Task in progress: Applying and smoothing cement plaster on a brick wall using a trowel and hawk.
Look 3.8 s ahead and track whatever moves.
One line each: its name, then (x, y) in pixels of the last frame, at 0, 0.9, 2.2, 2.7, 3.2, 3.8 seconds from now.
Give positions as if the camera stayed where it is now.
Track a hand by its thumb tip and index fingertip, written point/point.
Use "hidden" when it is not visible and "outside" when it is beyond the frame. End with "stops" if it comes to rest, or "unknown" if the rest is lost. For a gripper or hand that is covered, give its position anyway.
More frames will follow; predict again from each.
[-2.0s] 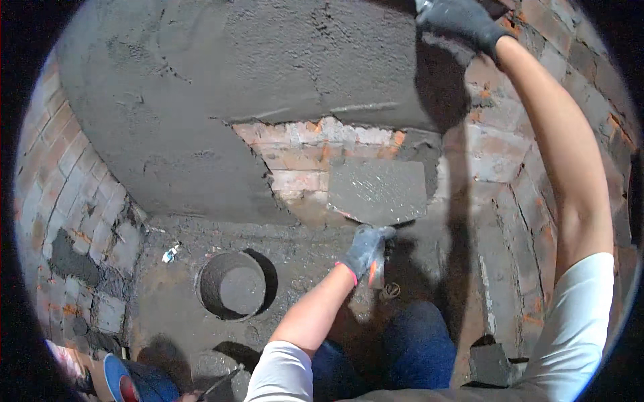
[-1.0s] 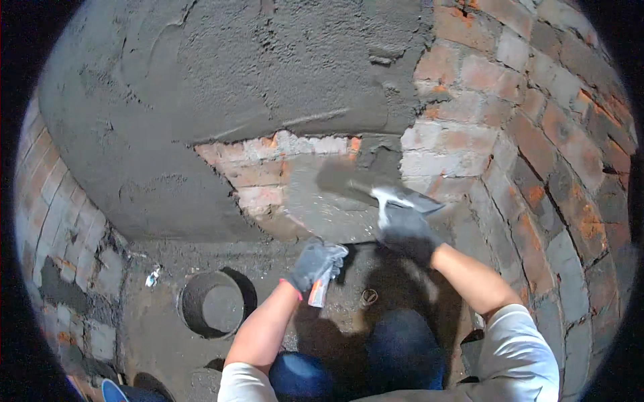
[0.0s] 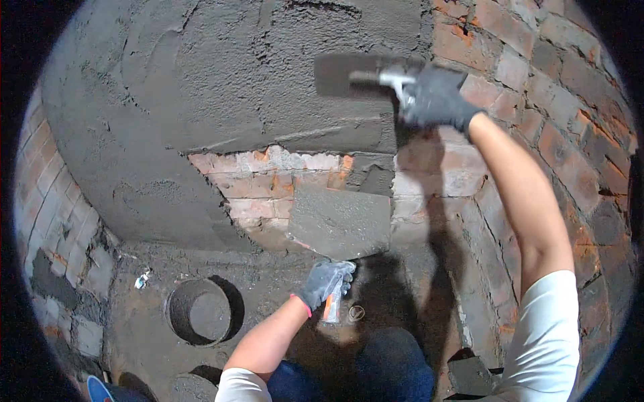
mortar-covered plastering hawk with handle: (339, 222) (272, 254) (266, 375) (276, 397) (276, 395) (269, 386)
long steel plastering trowel: (387, 77) (331, 211) (235, 313) (229, 342) (251, 306) (272, 298)
left hand: (350, 268)/(349, 274) (292, 278)/(295, 279) (287, 398)/(286, 396) outside outside outside
right hand: (413, 111)/(416, 102) (345, 248)/(346, 237) (243, 326)/(246, 319) (246, 343)/(243, 342) (257, 313)/(259, 311) (275, 310)/(276, 309)

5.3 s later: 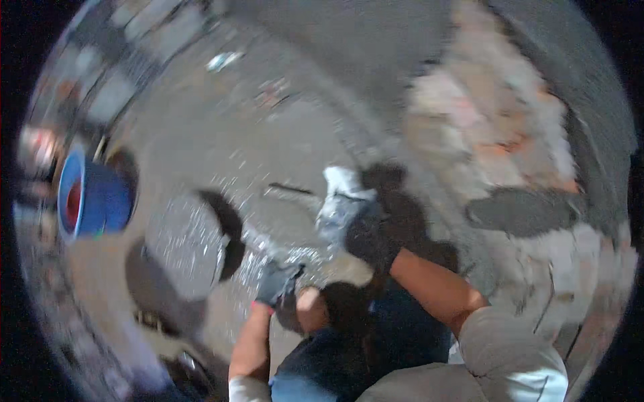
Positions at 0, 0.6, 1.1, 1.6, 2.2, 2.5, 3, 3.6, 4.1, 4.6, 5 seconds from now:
mortar-covered plastering hawk with handle: (287, 226) (437, 130) (445, 176) (455, 170) (451, 169) (456, 163) (463, 169) (285, 95) (196, 333) (153, 300) (155, 336)
long steel plastering trowel: (340, 186) (493, 227) (500, 163) (489, 66) (599, 85) (518, 176) (567, 178) (512, 191) (344, 193) (271, 251) (273, 273)
left hand: (298, 274)/(300, 268) (380, 205)/(381, 190) (417, 213)/(413, 215) (438, 216)/(435, 190) (431, 211)/(434, 200) (436, 223)/(430, 222) (440, 213)/(433, 218) (278, 220)/(280, 225) (244, 353)/(246, 347) (179, 293)/(182, 286) (194, 338)/(195, 331)
right hand: (348, 215)/(338, 220) (481, 268)/(491, 254) (488, 194)/(488, 188) (464, 95)/(473, 94) (586, 122)/(581, 132) (502, 187)/(504, 189) (541, 191)/(540, 200) (492, 230)/(490, 222) (374, 234)/(385, 217) (308, 291)/(301, 276) (297, 276)/(295, 269)

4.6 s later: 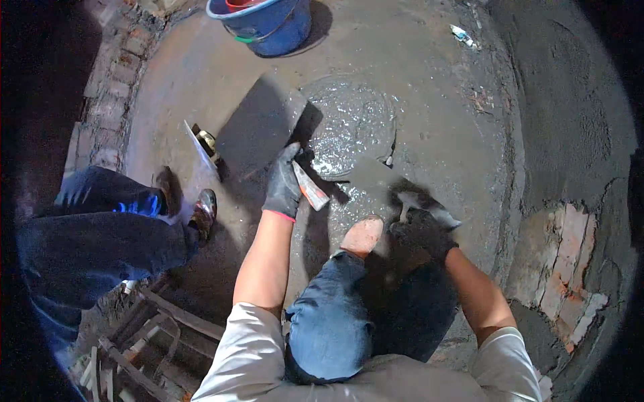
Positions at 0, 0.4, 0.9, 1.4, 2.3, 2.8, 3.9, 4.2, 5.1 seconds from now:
mortar-covered plastering hawk with handle: (260, 128) (225, 155) (233, 192) (255, 195) (250, 208) (332, 195) (342, 182) (342, 186) (550, 258)
long steel plastering trowel: (404, 193) (383, 207) (392, 206) (420, 149) (408, 143) (421, 61) (392, 114) (453, 162) (533, 320)
left hand: (292, 145)/(299, 142) (262, 189)/(269, 184) (269, 220)/(273, 222) (283, 231)/(284, 236) (279, 236)/(284, 237) (334, 236)/(341, 235) (356, 223)/(357, 223) (343, 231)/(343, 236) (480, 291)/(480, 283)
right hand: (400, 245)/(404, 230) (400, 227)/(400, 221) (401, 216)/(395, 218) (437, 178)/(427, 175) (413, 139)/(407, 141) (418, 82)/(424, 81) (373, 149)/(372, 146) (454, 204)/(461, 185) (522, 324)/(528, 318)

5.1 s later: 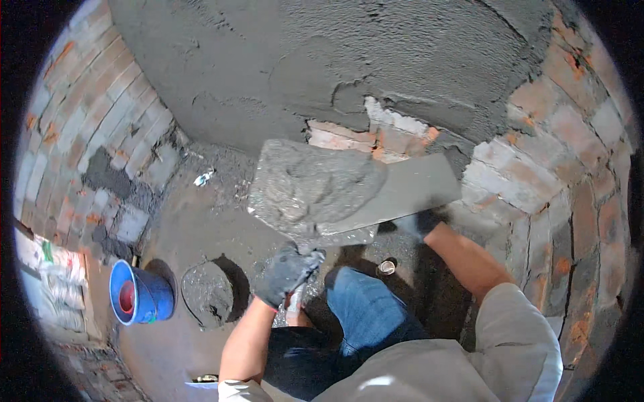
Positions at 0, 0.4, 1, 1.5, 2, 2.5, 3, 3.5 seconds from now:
mortar-covered plastering hawk with handle: (312, 193) (367, 198) (391, 180) (389, 178) (378, 172) (386, 180) (381, 182) (385, 178)
long steel plastering trowel: (387, 193) (441, 180) (440, 116) (457, 144) (404, 138) (421, 74) (424, 128) (497, 71)
left hand: (313, 263)/(312, 260) (365, 244)/(364, 248) (392, 221)/(389, 229) (390, 222)/(387, 227) (381, 223)/(375, 225) (384, 222)/(384, 228) (383, 223)/(382, 228) (378, 222)/(381, 228)
right hand: (385, 208)/(384, 199) (443, 200)/(449, 183) (431, 150)/(433, 149) (444, 170)/(455, 173) (394, 169)/(403, 167) (421, 115)/(426, 117) (417, 160)/(426, 156) (476, 117)/(483, 116)

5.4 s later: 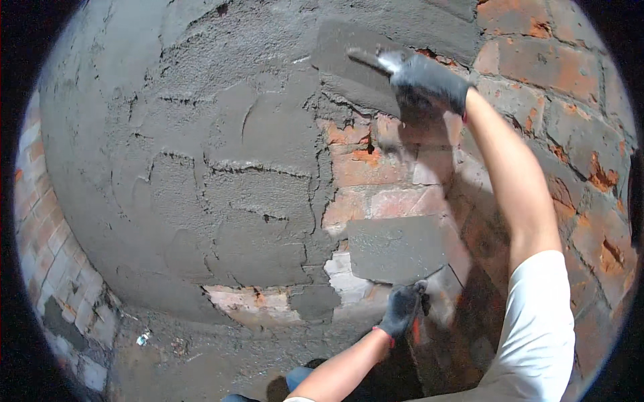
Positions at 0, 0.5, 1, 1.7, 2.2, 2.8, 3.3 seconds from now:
mortar-covered plastering hawk with handle: (397, 249) (403, 245) (400, 250) (289, 295) outside outside outside
long steel plastering trowel: (382, 64) (420, 13) (411, 21) (301, 228) (199, 336) outside outside
left hand: (421, 293)/(424, 293) (435, 278)/(437, 286) (434, 280)/(436, 287) (322, 328)/(328, 327) outside outside outside
right hand: (402, 86)/(399, 80) (418, 25)/(413, 14) (420, 26)/outside (318, 262)/(329, 255) (217, 339)/(218, 333) outside outside

